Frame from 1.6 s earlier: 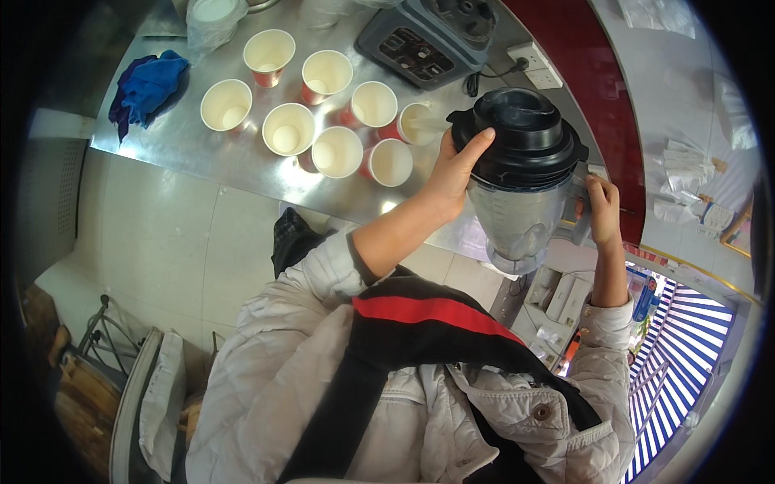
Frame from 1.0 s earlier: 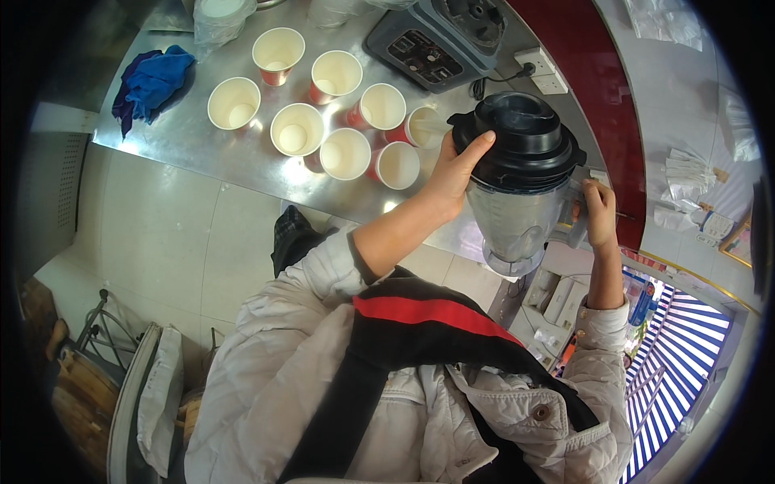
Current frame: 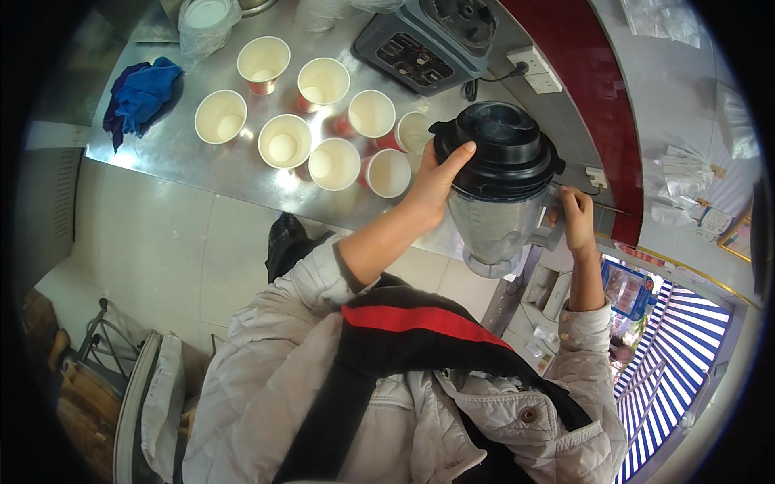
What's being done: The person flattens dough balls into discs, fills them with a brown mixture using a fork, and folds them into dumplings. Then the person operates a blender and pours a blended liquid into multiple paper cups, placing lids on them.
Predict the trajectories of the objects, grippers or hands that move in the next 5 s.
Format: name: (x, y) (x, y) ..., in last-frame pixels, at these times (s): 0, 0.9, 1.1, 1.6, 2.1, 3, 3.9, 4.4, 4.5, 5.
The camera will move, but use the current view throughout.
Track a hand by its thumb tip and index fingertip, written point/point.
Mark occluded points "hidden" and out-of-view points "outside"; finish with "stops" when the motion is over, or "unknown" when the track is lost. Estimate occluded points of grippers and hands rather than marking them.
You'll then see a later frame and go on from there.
clear blender jar with black lid: (498, 184) (514, 194) (503, 201) (471, 213) (478, 219) (478, 222) (483, 217) stops
left hand: (472, 146)/(461, 135) (508, 213)/(473, 149) (493, 222)/(456, 164) (441, 207)/(428, 176) (440, 199)/(433, 172) (441, 194)/(437, 166) (439, 191)/(438, 167) (442, 194)/(444, 166) (442, 194)/(443, 166) (439, 192)/(436, 167)
right hand: (561, 188)/(554, 204) (561, 228)/(548, 229) (560, 230)/(544, 235) (555, 213)/(545, 232) (565, 207)/(554, 230) unknown

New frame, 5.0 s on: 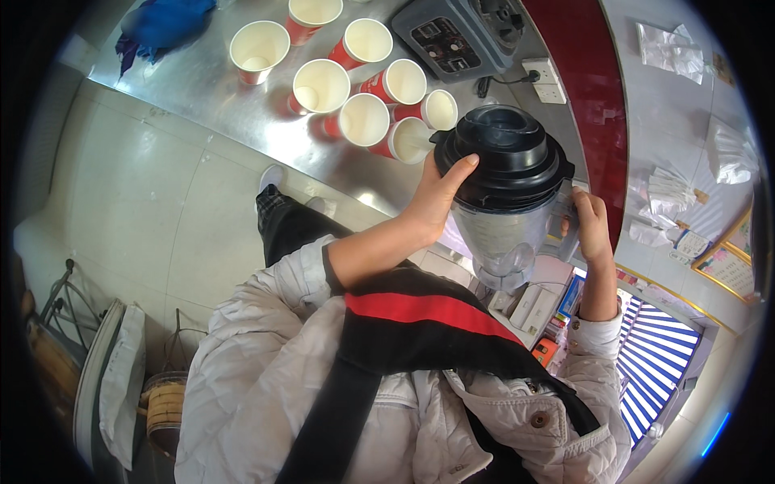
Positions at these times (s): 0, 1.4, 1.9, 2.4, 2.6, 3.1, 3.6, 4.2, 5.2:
clear blender jar with black lid: (503, 191) (512, 192) (525, 188) (532, 170) (529, 166) (537, 162) stops
small stack of white lids: hidden hidden outside outside outside outside outside outside (435, 80)
left hand: (473, 158)/(462, 141) (516, 213)/(491, 152) (541, 211)/(532, 145) (558, 188)/(556, 129) (562, 172)/(558, 118) outside outside outside/(422, 17) (413, 50)/(431, 78)
right hand: (576, 188)/(567, 217) (549, 227)/(537, 226) (545, 223)/(536, 213) (542, 207)/(535, 198) (545, 206)/(537, 195) (493, 202)/(482, 211) (461, 129)/(453, 138) (412, 43)/(444, 10) (422, 92)/(442, 61)

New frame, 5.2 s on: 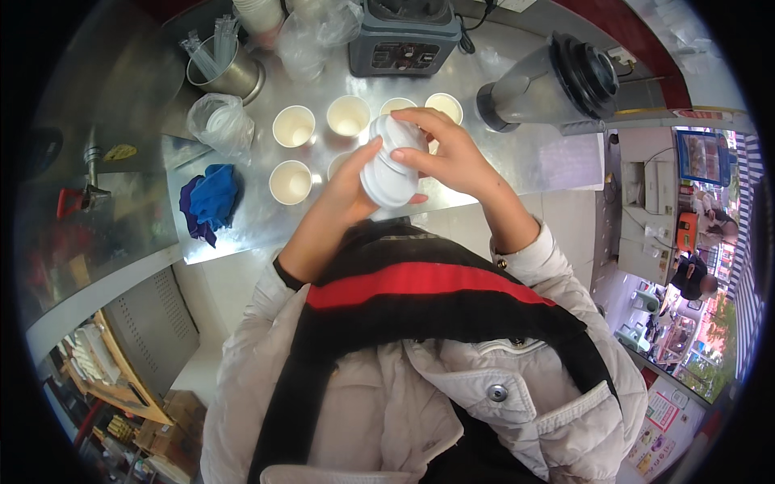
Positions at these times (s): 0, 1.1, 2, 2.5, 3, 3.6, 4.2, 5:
small stack of white lids: (389, 178) (309, 141) (310, 137) (381, 150) (401, 182) (271, 182) (255, 198) (259, 193)
white plastic cup lid: (397, 136) (440, 109) (452, 102) stops
white plastic cup lid: hidden hidden hidden hidden (411, 180) (442, 152) (448, 147) (450, 150)
left hand: (371, 136)/(403, 127) (305, 139)/(301, 129) (302, 138)/(304, 124) (380, 154)/(372, 122) (394, 180)/(395, 178) (263, 183)/(268, 191) (274, 192)/(270, 197) (245, 177)/(238, 161)
right hand: (401, 154)/(397, 114) (436, 126)/(445, 94) (441, 103)/(449, 85) (426, 125)/(421, 98) (411, 191)/(414, 153) (440, 160)/(450, 136) (426, 154)/(439, 134) (438, 168)/(452, 134)

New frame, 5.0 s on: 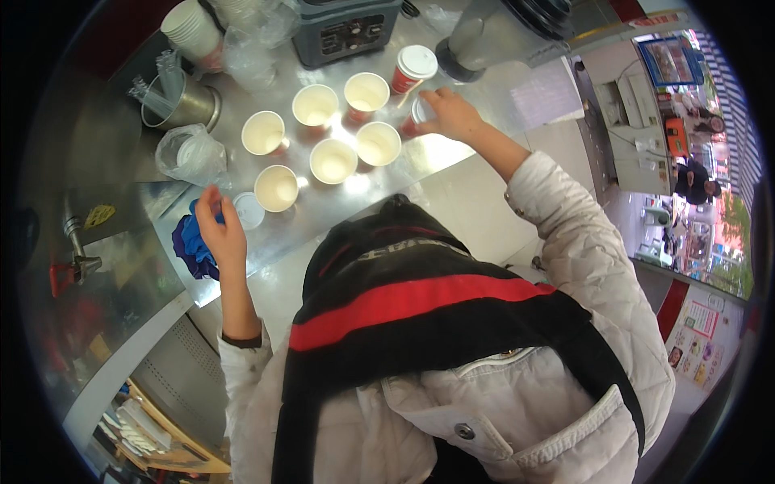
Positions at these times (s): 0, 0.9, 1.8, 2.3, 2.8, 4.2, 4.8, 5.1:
clear blender jar with black lid: (499, 27) (499, 27) (499, 27) (499, 27) (520, 27) (563, 29) stops
red paper cup: (415, 121) (444, 116) (437, 115) (445, 122) (454, 103) (468, 80) stops
white plastic cup lid: (425, 111) (452, 111) (445, 111) (451, 117) (459, 98) (472, 74) stops
clear plastic bag: (441, 17) hidden hidden hidden hidden (471, 14) (503, 50) (486, 105)
left hand: (228, 198)/(217, 185) (435, 120)/(442, 90) (426, 137)/(443, 100) (441, 133)/(447, 109) (458, 115)/(453, 89) (471, 31)/(442, 22) (489, 59)/(489, 60) (458, 93)/(454, 87)
right hand: (418, 132)/(422, 95) (469, 110)/(468, 101) (443, 129)/(434, 134) (562, 47)/(573, 42) (550, 46)/(549, 40) (469, 36)/(469, 33) (491, 65)/(490, 48) (496, 107)/(482, 79)

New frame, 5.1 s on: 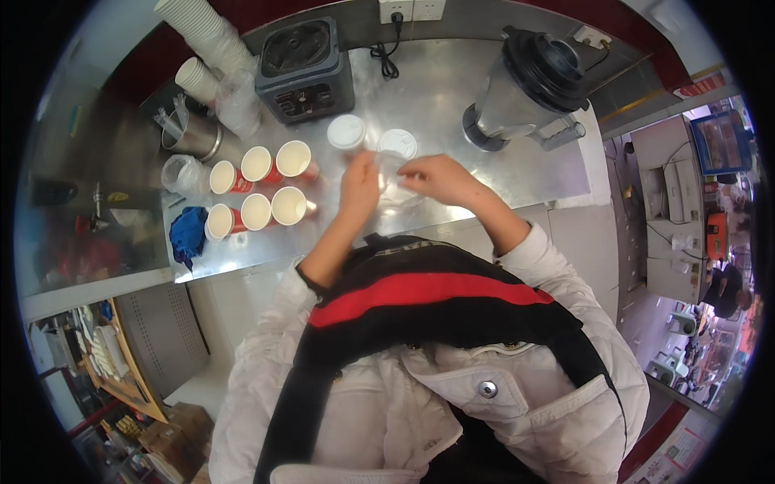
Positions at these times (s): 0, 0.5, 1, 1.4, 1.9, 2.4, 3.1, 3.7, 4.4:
red paper cup: (396, 151) (389, 154) (366, 191) (363, 188) (368, 182) stops
white plastic cup lid: (397, 145) (389, 144) (366, 183) (365, 178) stops
clear plastic bag: (392, 181) (381, 202) (370, 202) (369, 200) (364, 183) hidden hidden (371, 180) (357, 189)
wrapped drinking straw: hidden hidden hidden hidden hidden hidden (173, 122) (217, 87) (354, 190)
left hand: (371, 166)/(373, 159) (353, 202)/(361, 201) (358, 198)/(363, 198) (361, 198)/(364, 197) (349, 186)/(358, 185) (377, 192)/(388, 194) (387, 198)/(398, 197) (361, 194)/(369, 191) (338, 189)/(346, 188)
right hand: (410, 183)/(408, 152) (387, 164)/(391, 125) (373, 200)/(366, 163) (374, 195)/(365, 157) (335, 154)/(335, 134) (185, 123)/(186, 115) (173, 127)/(179, 123) (224, 29)/(220, 37) (367, 202)/(361, 198)

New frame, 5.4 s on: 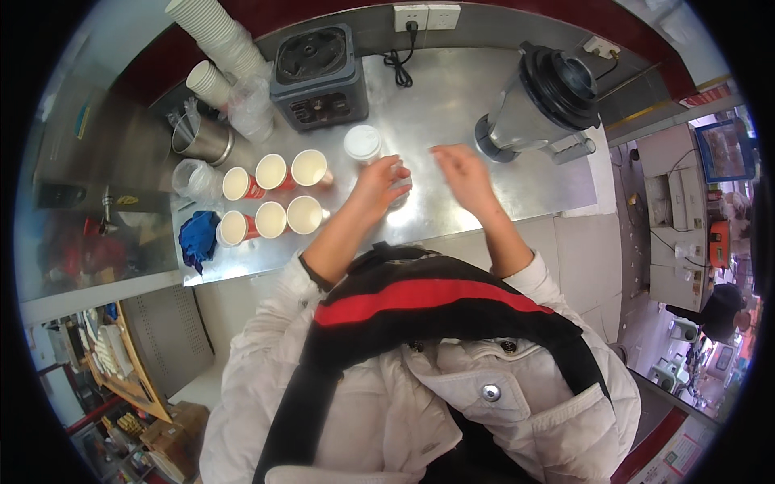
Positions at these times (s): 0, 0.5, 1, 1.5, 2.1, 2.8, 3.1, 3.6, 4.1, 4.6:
red paper cup: (395, 189) (436, 128) stops
white plastic cup lid: (395, 183) (438, 124) (439, 117) stops
clear plastic bag: (397, 191) (438, 129) (437, 116) stops
clear plastic bag: hidden outside outside outside (387, 122) (413, 145) (408, 166) (405, 175) (406, 176) (395, 185)
wrapped drinking straw: hidden (473, 4) hidden hidden (407, 119) (471, 188) (402, 187) (391, 196) hidden hidden
left hand: (393, 155)/(401, 159) (463, 106)/(454, 115) (417, 69)/(414, 62) outside/(386, 1) (375, 98)/(352, 90) (378, 159)/(373, 156) (380, 181)/(366, 137) (373, 169)/(373, 159) (376, 173)/(378, 176) (379, 179)/(373, 173)
right hand: (438, 160)/(433, 158) (451, 6)/(453, 15) outside (406, 38)/(409, 43) (397, 99)/(407, 103) (451, 136)/(456, 144) (431, 141)/(443, 146) (437, 164)/(436, 155) (441, 165)/(440, 157) (402, 192)/(392, 190)

